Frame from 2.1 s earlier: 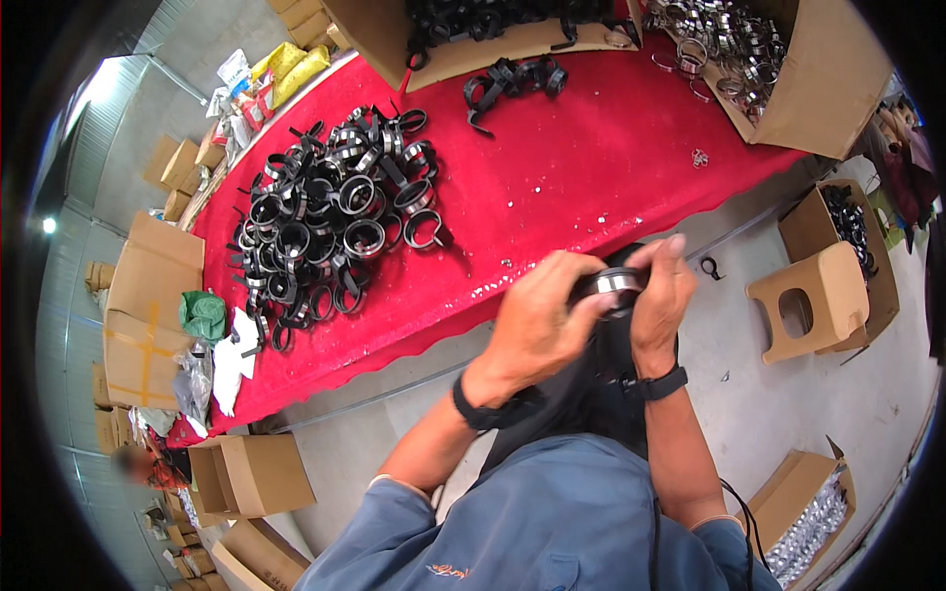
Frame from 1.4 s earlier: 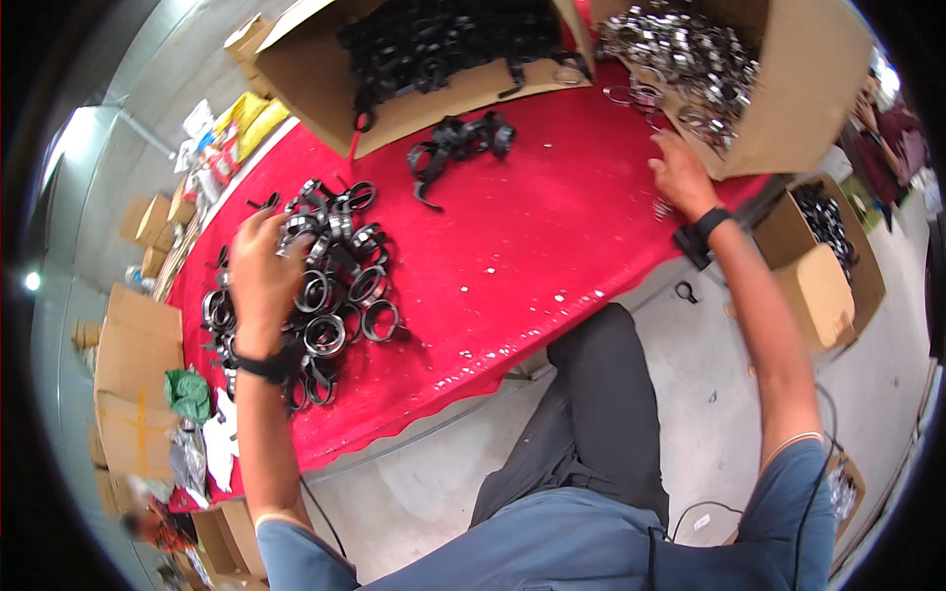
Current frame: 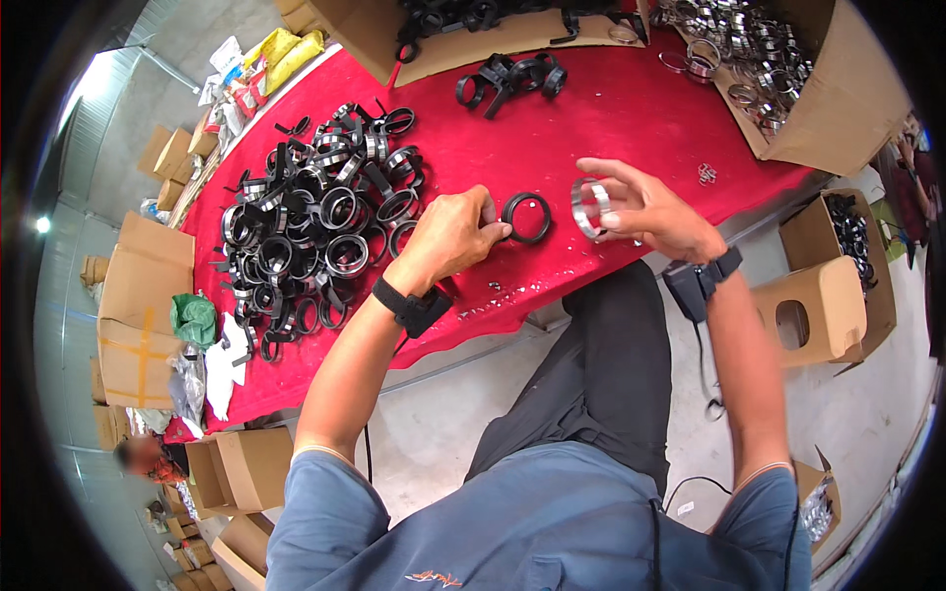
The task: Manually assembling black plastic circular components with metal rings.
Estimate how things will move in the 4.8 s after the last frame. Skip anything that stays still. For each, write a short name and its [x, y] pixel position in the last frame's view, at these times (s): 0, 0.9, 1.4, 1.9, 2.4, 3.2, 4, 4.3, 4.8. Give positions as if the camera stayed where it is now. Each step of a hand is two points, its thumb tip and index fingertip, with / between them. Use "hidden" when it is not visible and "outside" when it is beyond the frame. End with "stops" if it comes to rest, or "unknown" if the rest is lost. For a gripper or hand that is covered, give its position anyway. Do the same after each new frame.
black plastic collar with handle: [526, 219] [543, 241] [554, 235] [555, 238] [597, 326] [605, 324] [611, 339] [606, 336] [633, 361]
shiny metal ring: [590, 208] [639, 303] [647, 320] [658, 348] [657, 355] [653, 337] [631, 342] [621, 338] [635, 370]
left hand: [506, 238]/[482, 217] [527, 267]/[559, 205] [543, 259]/[569, 193] [540, 268]/[570, 212] [594, 392]/[609, 264] [602, 386]/[621, 280] [589, 360]/[640, 310] [583, 359]/[638, 302] [609, 402]/[639, 334]
right hand: [601, 231]/[582, 170] [674, 319]/[647, 247] [673, 341]/[655, 261] [684, 394]/[666, 285] [658, 412]/[674, 299] [655, 382]/[670, 289] [603, 375]/[648, 296] [608, 370]/[646, 298] [699, 339]/[660, 331]

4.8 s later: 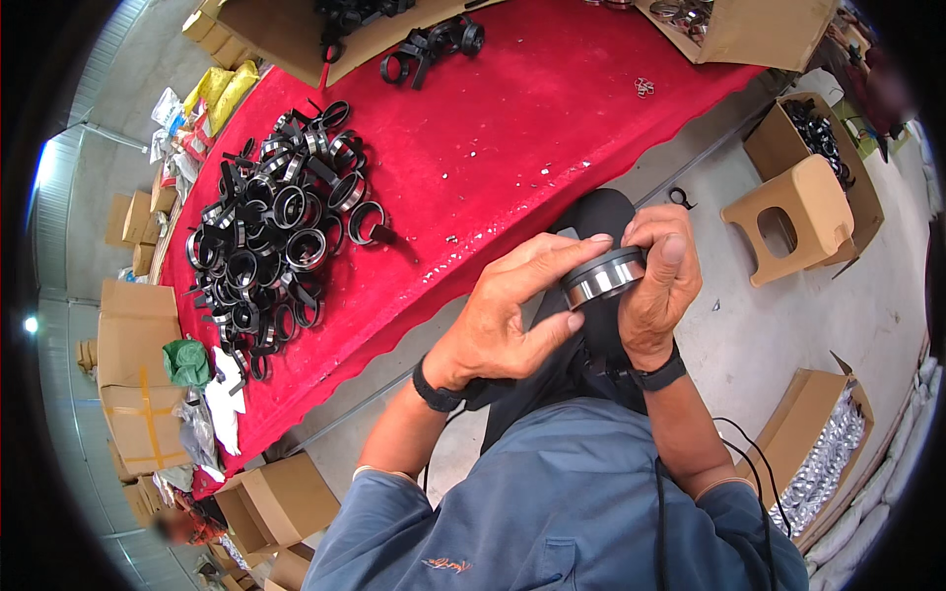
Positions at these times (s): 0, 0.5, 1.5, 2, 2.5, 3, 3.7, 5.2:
black plastic collar with handle: [602, 272] [595, 278] [216, 179] hidden hidden hidden hidden hidden
shiny metal ring: [606, 281] [596, 281] [216, 182] hidden hidden hidden hidden hidden
black plastic collar with handle: [395, 68] [395, 68] [395, 68] [395, 68] [383, 71] [361, 57] [389, 155] [398, 150]
shiny metal ring: hidden hidden hidden hidden hidden outside [486, 134] [536, 141]
shiny metal ring: hidden hidden hidden hidden hidden hidden [507, 110] [577, 57]
shiny metal ring: hidden hidden hidden hidden hidden hidden [519, 107] [577, 66]
left hand: [588, 323]/[600, 241] [589, 261]/[576, 273] [219, 188]/[208, 176] [322, 96]/[303, 81] [391, 73]/[385, 81] [375, 72]/[357, 64] [415, 156]/[370, 121] [407, 188]/[388, 158]
right hand: [665, 230]/[624, 237] [630, 213]/[608, 257] [642, 186]/[624, 210] [626, 27]/[633, 26] outside outside [535, 100]/[527, 92] [536, 161]/[539, 113]

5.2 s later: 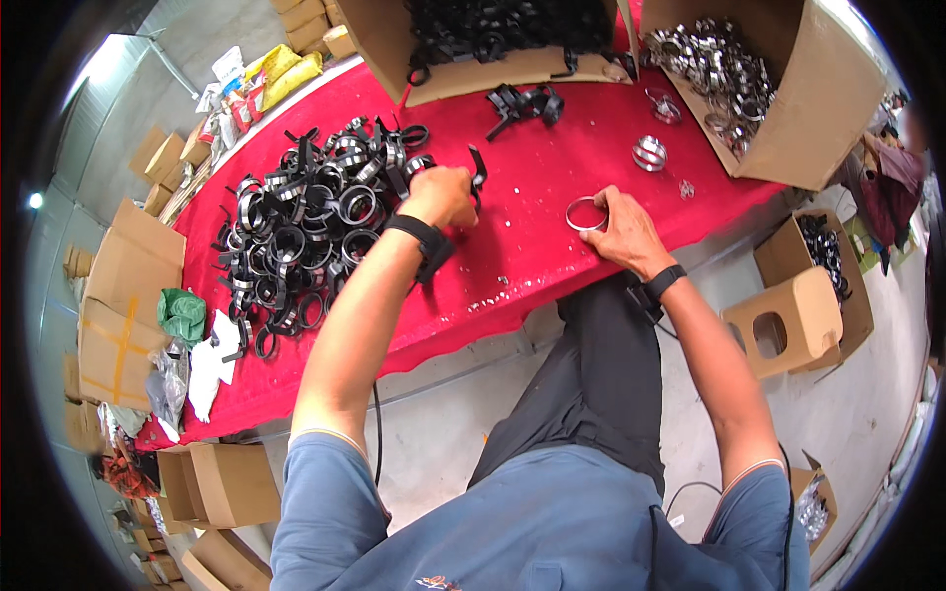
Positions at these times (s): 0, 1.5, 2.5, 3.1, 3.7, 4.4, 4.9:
black plastic collar with handle: [471, 188] [549, 315] [575, 311] [594, 326] [592, 335] [596, 337] [600, 308]
shiny metal ring: [587, 214] [645, 304] [668, 316] [610, 326] [606, 335] [609, 338] [603, 307]
left hand: [467, 224]/[455, 192] [535, 340]/[544, 271] [577, 347]/[562, 271] [591, 368]/[584, 284] [585, 384]/[586, 289] [588, 385]/[594, 294] [596, 329]/[588, 285]
right hand: [584, 232]/[596, 191] [691, 334]/[654, 252] [722, 303]/[647, 273] [595, 360]/[616, 284] [587, 381]/[608, 293] [591, 382]/[613, 297] [599, 342]/[630, 282]

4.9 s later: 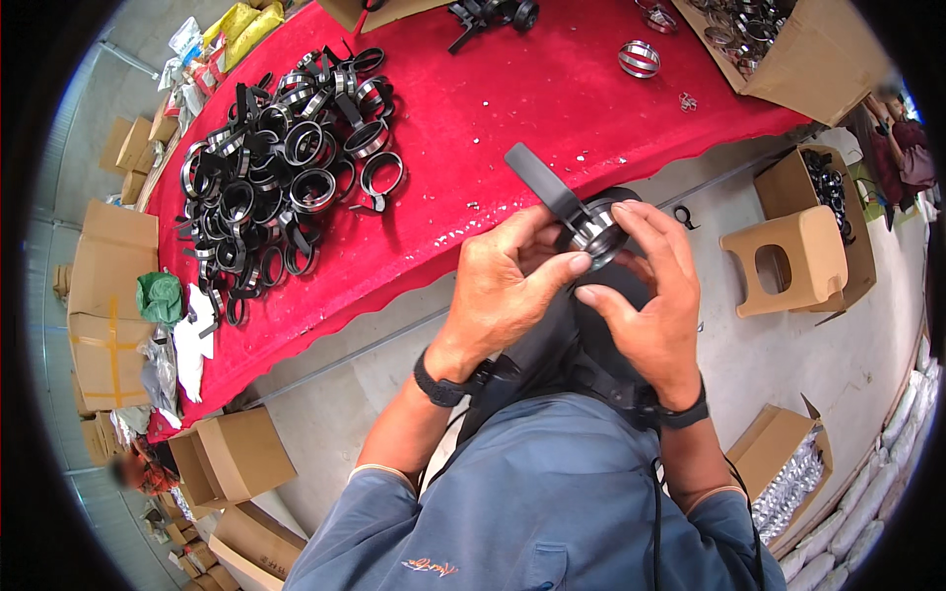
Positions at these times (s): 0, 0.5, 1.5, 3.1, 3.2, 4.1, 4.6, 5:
black plastic collar with handle: [591, 236] [606, 257] [373, 106] hidden hidden hidden hidden hidden
shiny metal ring: [596, 235] [607, 252] [376, 111] hidden hidden hidden hidden hidden
shiny metal ring: [640, 56] [640, 56] [640, 56] [513, 94] [511, 94] [585, 112] [580, 110] [623, 151]
black plastic collar with handle: hidden hidden hidden outside outside [459, 21] outside [522, 118]
left hand: [587, 264]/[576, 209] [586, 224]/[576, 235] [376, 107]/[361, 93] [489, 90]/[515, 95] [491, 93]/[517, 96] [478, 37]/[467, 33] [449, 2]/outside [488, 168]/[509, 102]
right hand: [591, 279]/[629, 205] [672, 197]/[631, 228] [625, 141]/[606, 164] [615, 68]/[629, 50] [602, 75]/[610, 53] [580, 105]/[591, 85] [572, 112]/[589, 82] [679, 133]/[627, 102]

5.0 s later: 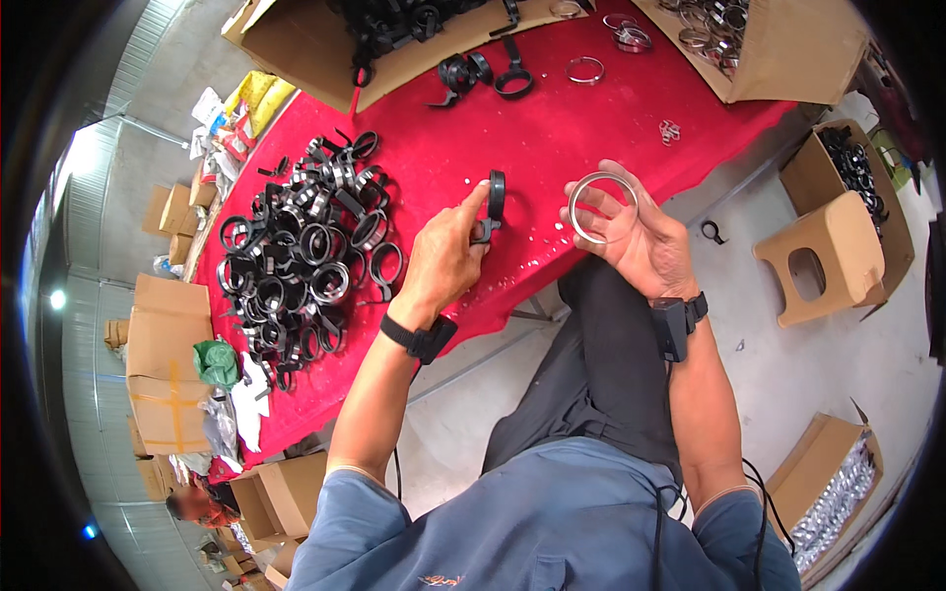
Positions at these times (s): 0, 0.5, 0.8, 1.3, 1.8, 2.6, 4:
shiny metal ring: [603, 208] [611, 311] [607, 324] [597, 292] [584, 332] [577, 335] [588, 353]
black plastic collar with handle: [495, 198] [497, 212] [464, 209] [457, 222] [465, 248] [500, 346] [569, 359]
left hand: [478, 246]/[484, 181] [500, 225]/[503, 187] [475, 215]/[458, 185] [470, 211]/[445, 197] [477, 272]/[452, 205] [538, 379]/[511, 276] [549, 400]/[559, 320]
right hand: [644, 188]/[594, 158] [667, 325]/[628, 248] [647, 356]/[620, 271] [641, 300]/[608, 235] [618, 385]/[603, 286] [572, 395]/[594, 288] [647, 304]/[614, 315]

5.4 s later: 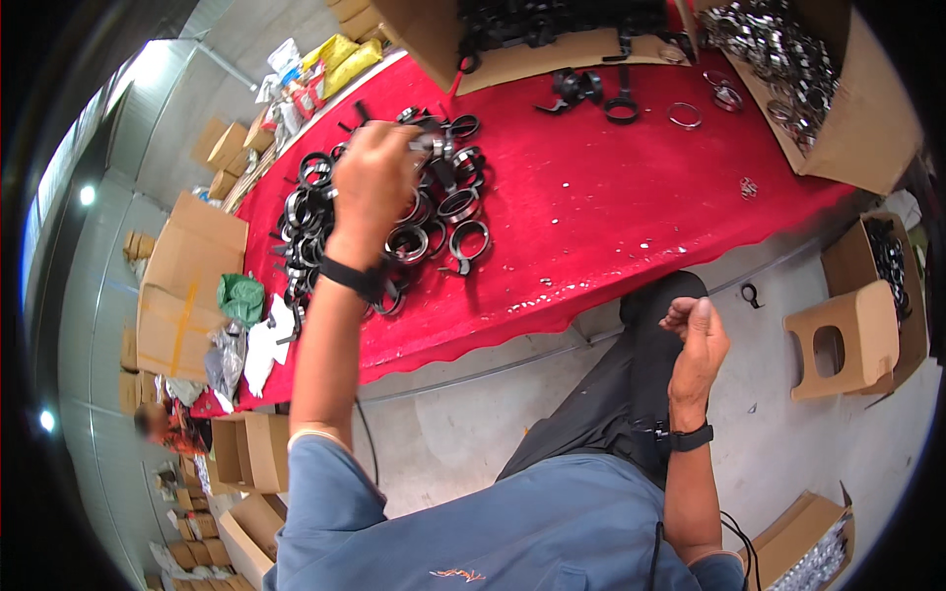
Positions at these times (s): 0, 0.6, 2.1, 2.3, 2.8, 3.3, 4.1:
shiny metal ring: [684, 114] [684, 114] [623, 281] [636, 297] [609, 304] [601, 311] [581, 306]
black plastic collar with handle: [621, 109] [621, 109] [539, 280] [543, 293] [589, 308] [584, 314] [576, 309]
left hand: [424, 155]/[419, 136] [600, 124]/[581, 98] [497, 280]/[555, 241] [501, 297]/[557, 248] [590, 340]/[584, 262] [588, 348]/[579, 270] [584, 340]/[599, 303]
right hand: [713, 298]/[677, 306] [696, 144]/[706, 132] [678, 257]/[625, 225] [688, 267]/[640, 232] [614, 326]/[629, 251] [598, 347]/[616, 269] [594, 342]/[616, 273]

